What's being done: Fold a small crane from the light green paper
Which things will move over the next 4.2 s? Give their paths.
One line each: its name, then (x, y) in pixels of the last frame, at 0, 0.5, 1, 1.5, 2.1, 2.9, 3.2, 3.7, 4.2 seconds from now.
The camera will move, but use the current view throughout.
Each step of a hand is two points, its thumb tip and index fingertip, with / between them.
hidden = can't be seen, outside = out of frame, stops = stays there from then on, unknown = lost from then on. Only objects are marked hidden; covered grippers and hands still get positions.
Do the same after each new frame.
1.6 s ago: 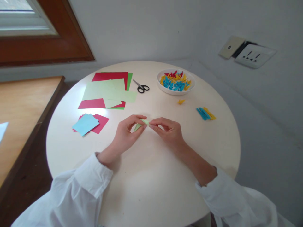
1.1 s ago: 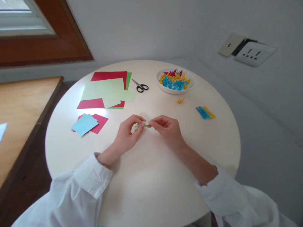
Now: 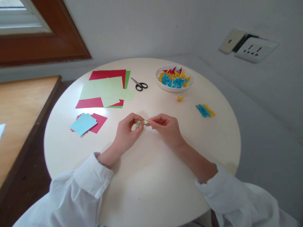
left hand: (143, 124)/(143, 122) (143, 124)/(147, 122) (142, 124)/(144, 124) (142, 123)/(144, 123) (142, 123)/(145, 123) (143, 120)/(146, 118) (143, 121)/(147, 118) (148, 125)/(147, 114) (146, 120)/(144, 113)

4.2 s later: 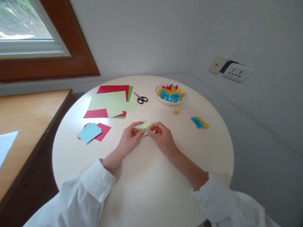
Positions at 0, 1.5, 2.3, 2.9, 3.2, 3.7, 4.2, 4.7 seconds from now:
left hand: (147, 130)/(145, 124) (143, 132)/(145, 132) (144, 130)/(143, 130) (145, 132)/(144, 130) (144, 129)/(143, 128) (140, 127)/(141, 123) (139, 131)/(141, 127) (135, 129)/(138, 127)

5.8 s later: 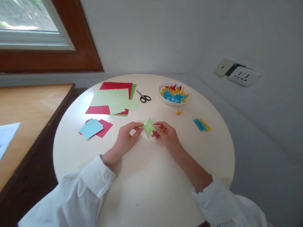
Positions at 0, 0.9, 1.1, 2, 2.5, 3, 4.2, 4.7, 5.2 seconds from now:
light green origami crane: (149, 127) (147, 133) (148, 134) (146, 138) (143, 133) (144, 132) (148, 128) stops
left hand: (141, 130)/(144, 127) (145, 131)/(146, 131) (147, 132)/(145, 132) (149, 133)/(148, 137) (145, 128)/(144, 131) (145, 127)/(144, 129) (149, 131)/(146, 123) (148, 131)/(146, 128) (150, 132)/(143, 128)
right hand: (153, 126)/(153, 126) (150, 132)/(149, 132) (149, 132)/(150, 130) (147, 134)/(150, 134) (146, 136)/(150, 134) (147, 134)/(149, 134) (149, 132)/(154, 127) (149, 132)/(152, 128) (149, 131)/(151, 130)

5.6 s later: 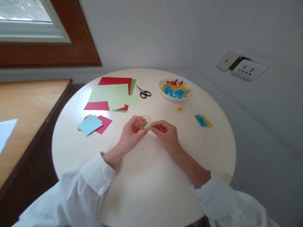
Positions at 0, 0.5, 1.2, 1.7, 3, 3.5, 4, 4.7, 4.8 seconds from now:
left hand: (152, 128)/(146, 123) (152, 128)/(148, 123) (151, 128)/(149, 127) (150, 128)/(147, 129) (143, 129)/(147, 125) (144, 128)/(150, 125) (151, 129)/(149, 128) (148, 126)/(145, 124) (147, 126)/(148, 125)

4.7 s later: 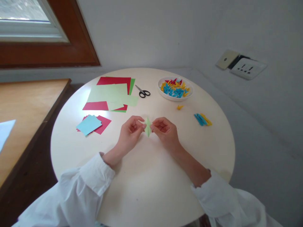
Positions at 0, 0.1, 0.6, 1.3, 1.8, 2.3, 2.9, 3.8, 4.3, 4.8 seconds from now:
left hand: (147, 125)/(145, 123) (147, 125)/(147, 124) (147, 126)/(149, 119) (146, 124)/(148, 128) (145, 126)/(148, 129) (150, 126)/(148, 132) (148, 125)/(144, 131) (147, 124)/(143, 130) (148, 126)/(146, 130) (145, 124)/(141, 129)
right hand: (149, 126)/(153, 125) (149, 126)/(152, 126) (152, 125)/(149, 120) (149, 127)/(149, 125) (150, 125)/(150, 126) (149, 127)/(153, 124) (146, 130)/(147, 133) (147, 129)/(148, 132) (147, 128)/(148, 130) (147, 128)/(149, 133)

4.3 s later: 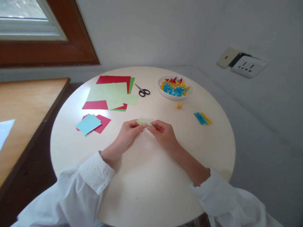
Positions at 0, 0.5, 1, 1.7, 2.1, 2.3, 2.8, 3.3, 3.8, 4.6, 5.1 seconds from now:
left hand: (148, 125)/(146, 129) (145, 123)/(141, 128) (141, 120)/(140, 123) (140, 117)/(141, 118) (141, 119)/(143, 119) (141, 119)/(143, 118) (141, 119)/(142, 119) (142, 118)/(142, 121) (140, 118)/(144, 117) (145, 123)/(147, 119) (144, 122)/(146, 118)

